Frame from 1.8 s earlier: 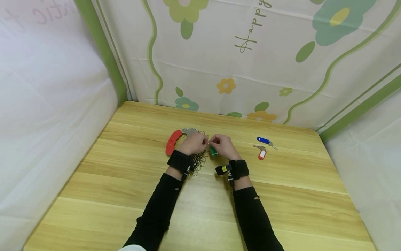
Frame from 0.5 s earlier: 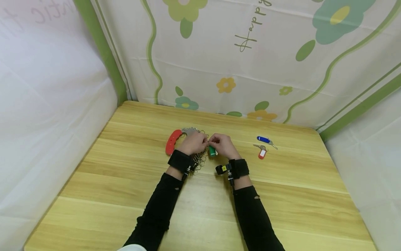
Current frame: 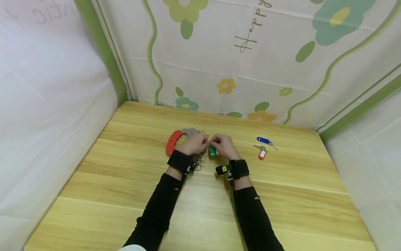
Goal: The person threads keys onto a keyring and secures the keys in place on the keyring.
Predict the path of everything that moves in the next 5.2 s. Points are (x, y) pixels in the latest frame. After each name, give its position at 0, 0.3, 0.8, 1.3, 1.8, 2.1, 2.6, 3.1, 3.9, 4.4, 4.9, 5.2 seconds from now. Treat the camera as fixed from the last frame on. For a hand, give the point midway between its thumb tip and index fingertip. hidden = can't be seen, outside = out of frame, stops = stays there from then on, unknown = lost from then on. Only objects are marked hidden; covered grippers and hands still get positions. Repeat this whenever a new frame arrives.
left hand: (207, 146) (207, 146) (206, 146) (208, 148) (204, 147) (193, 145) (193, 145) (200, 153) (203, 157) stops
right hand: (210, 143) (210, 144) (209, 144) (210, 147) (213, 147) (213, 148) (214, 147) (235, 146) (264, 149) (265, 151) (264, 151) (262, 149)

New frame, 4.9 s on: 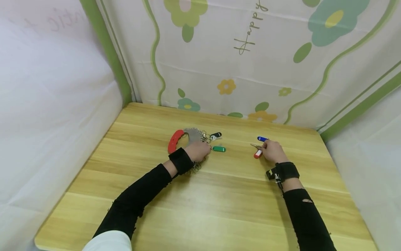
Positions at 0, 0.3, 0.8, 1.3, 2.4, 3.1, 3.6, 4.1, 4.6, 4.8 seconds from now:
key with red tag: (258, 152) (256, 152) (250, 151) (241, 147) hidden hidden (213, 152) hidden hidden hidden
left hand: (204, 157) (204, 155) (204, 154) (205, 149) (208, 151) (207, 148) (206, 147) (206, 147) (202, 148) (202, 147)
right hand: (264, 150) (262, 148) (253, 145) (244, 143) (219, 151) (212, 149) (209, 149) stops

